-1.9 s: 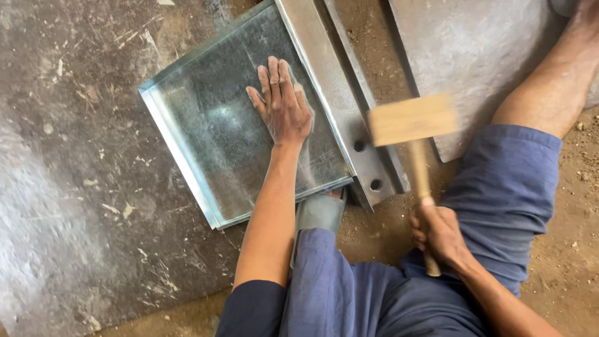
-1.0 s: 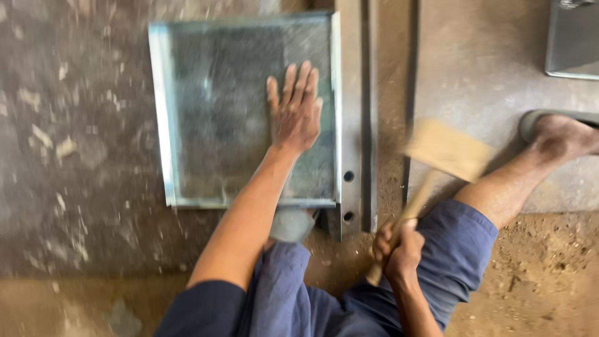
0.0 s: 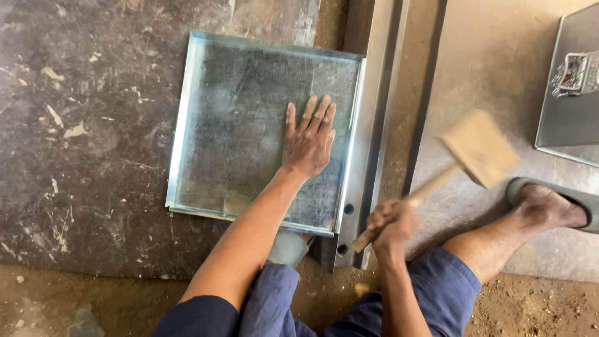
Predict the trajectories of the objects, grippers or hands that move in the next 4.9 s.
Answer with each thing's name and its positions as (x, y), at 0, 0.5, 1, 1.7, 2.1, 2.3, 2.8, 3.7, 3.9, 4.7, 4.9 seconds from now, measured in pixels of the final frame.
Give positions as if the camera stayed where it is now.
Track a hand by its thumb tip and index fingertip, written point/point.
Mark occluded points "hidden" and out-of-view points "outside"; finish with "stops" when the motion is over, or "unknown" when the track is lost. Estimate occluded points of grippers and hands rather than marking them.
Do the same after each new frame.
square galvanized metal tray: (267, 133) (265, 136) (265, 137) (327, 125) (327, 107) (325, 103) (329, 104) (266, 118) (260, 105) (225, 119) (226, 127)
wooden mallet: (465, 163) (453, 131) (407, 102) (433, 178) stops
left hand: (331, 133)/(331, 104) (331, 132)/(330, 102) (331, 132)/(330, 103) (362, 180)/(376, 143) (303, 199)/(335, 186) (297, 208)/(312, 181) (260, 171)/(263, 170) (251, 210)/(255, 197) (280, 225)/(281, 215) (335, 202)/(335, 201) (331, 203)/(329, 205)
right hand: (398, 202)/(389, 210) (400, 177)/(392, 186) (398, 160)/(390, 173) (388, 263)/(387, 268) (387, 257)/(386, 260) (398, 240)/(390, 241) (392, 129)/(384, 134) (358, 176)/(357, 194) (352, 164)/(354, 183) (380, 177)/(385, 185) (393, 206)/(407, 212)

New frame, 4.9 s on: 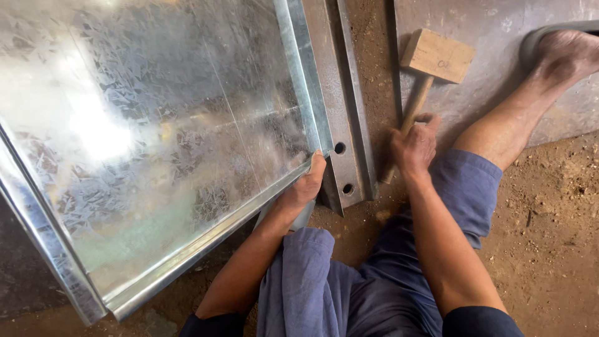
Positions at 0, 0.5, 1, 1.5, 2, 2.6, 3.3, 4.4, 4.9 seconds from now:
square galvanized metal tray: (164, 122) (163, 128) (160, 96) (160, 105) (147, 94) (174, 104) (179, 73) stops
wooden mallet: (431, 76) (421, 104) (356, 140) (448, 118) (392, 158) (353, 90) (348, 58) outside outside
left hand: (316, 154)/(316, 157) (314, 152)/(313, 156) (314, 151)/(312, 149) (315, 153)/(318, 147) (310, 149)/(311, 151) (316, 162)/(317, 157) outside outside outside
right hand: (391, 126)/(410, 127) (396, 170)/(393, 188) (365, 206)/(365, 222) (393, 191)/(378, 210) (374, 212)/(371, 228) (348, 152)/(351, 178) (315, 127)/(322, 140) (365, 86)/(365, 106) (371, 59)/(363, 89)

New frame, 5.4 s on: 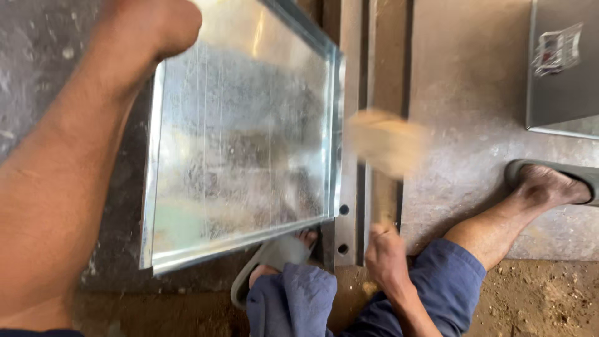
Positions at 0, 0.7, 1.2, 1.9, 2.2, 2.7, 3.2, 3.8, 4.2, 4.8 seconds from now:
square galvanized metal tray: (248, 131) (238, 124) (239, 124) (240, 130) (242, 127) (242, 125) (254, 110) (242, 122) (236, 126) (234, 117)
wooden mallet: (386, 164) (529, 117) (380, 85) (410, 77) (402, 80) (396, 74) (371, 130) (381, 133) (476, 122) (360, 170)
left hand: (173, 16)/outside (163, 27)/outside (166, 28)/outside (164, 30)/outside (163, 32)/outside (164, 30)/outside (176, 16)/outside (174, 144)/(164, 116) (174, 148)/(167, 124) (171, 146)/(166, 124)
right hand: (379, 223)/(376, 241) (402, 171)/(384, 183) (381, 149)/(371, 169) (382, 141)/(369, 163) (379, 139)/(367, 164) (379, 133)/(368, 158) (336, 170)/(342, 189) (363, 197)/(362, 218) (413, 212)/(393, 227) (372, 241)/(371, 257)

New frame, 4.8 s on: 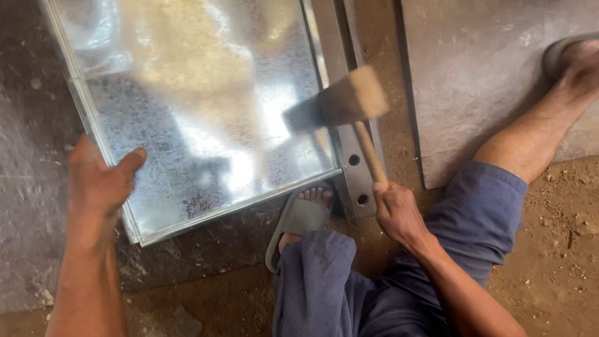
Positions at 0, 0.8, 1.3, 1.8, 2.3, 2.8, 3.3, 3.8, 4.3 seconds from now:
square galvanized metal tray: (197, 98) (201, 113) (202, 106) (202, 102) (205, 104) (209, 107) (214, 107) (214, 92) (205, 93)
wooden mallet: (354, 114) (414, 167) (389, 171) (366, 133) (425, 79) (364, 36) (351, 3) outside outside
left hand: (142, 151)/(128, 130) (141, 156)/(126, 132) (142, 155)/(128, 136) (143, 147)/(124, 132) (141, 145)/(125, 126) (142, 144)/(122, 125) (141, 143)/(122, 127) (142, 136)/(118, 118) (146, 136)/(119, 118)
right hand: (385, 189)/(388, 205) (396, 225)/(388, 245) (391, 235)/(386, 252) (384, 199)/(383, 218) (393, 156)/(383, 179) (375, 124)/(371, 154) (368, 88)/(368, 120) (370, 60)/(368, 88) (361, 54)/(361, 89)

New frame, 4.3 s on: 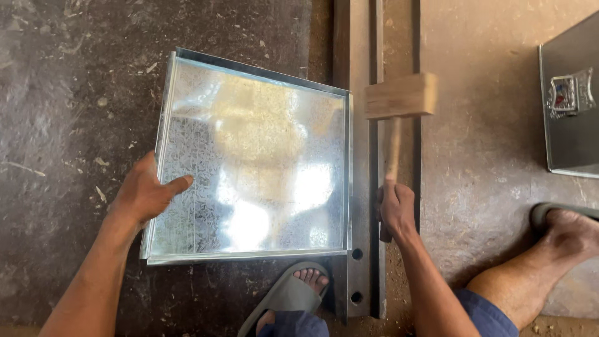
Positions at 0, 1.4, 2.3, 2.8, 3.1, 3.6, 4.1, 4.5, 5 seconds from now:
square galvanized metal tray: (253, 161) (274, 169) (276, 172) (272, 176) (276, 176) (275, 168) (268, 197) stops
wooden mallet: (398, 114) (433, 194) (406, 273) (462, 332) (451, 295) (381, 259) (389, 217) (390, 167) (384, 145)
left hand: (191, 181)/(175, 158) (353, 204)/(342, 179) (348, 181)/(340, 153) (348, 181)/(341, 153) (347, 182)/(340, 154) (351, 183)/(340, 153) (356, 205)/(341, 173) (352, 198)/(342, 168) (352, 198)/(342, 168)
right hand: (387, 173)/(381, 199) (407, 224)/(420, 231) outside outside outside (375, 320)/outside (387, 269)/(380, 293) (389, 215)/(385, 238) (391, 204)/(387, 223)

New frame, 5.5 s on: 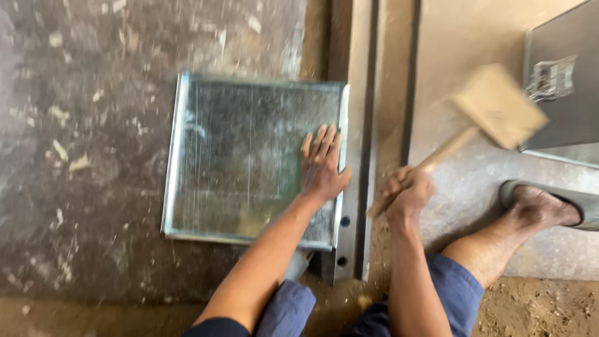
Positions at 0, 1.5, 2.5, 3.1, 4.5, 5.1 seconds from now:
wooden mallet: (482, 124) (364, 233) (410, 235) (405, 197) (433, 141) (439, 173)
left hand: (344, 165)/(336, 131) (320, 157)/(320, 133) (317, 160)/(320, 136) (319, 159)/(321, 136) (319, 156)/(320, 132) (334, 163)/(323, 137)
right hand: (409, 167)/(396, 176) (372, 297)/(360, 312) (380, 289)/(363, 299) (382, 252)/(366, 268) (388, 188)/(376, 203) (408, 207)/(394, 215)

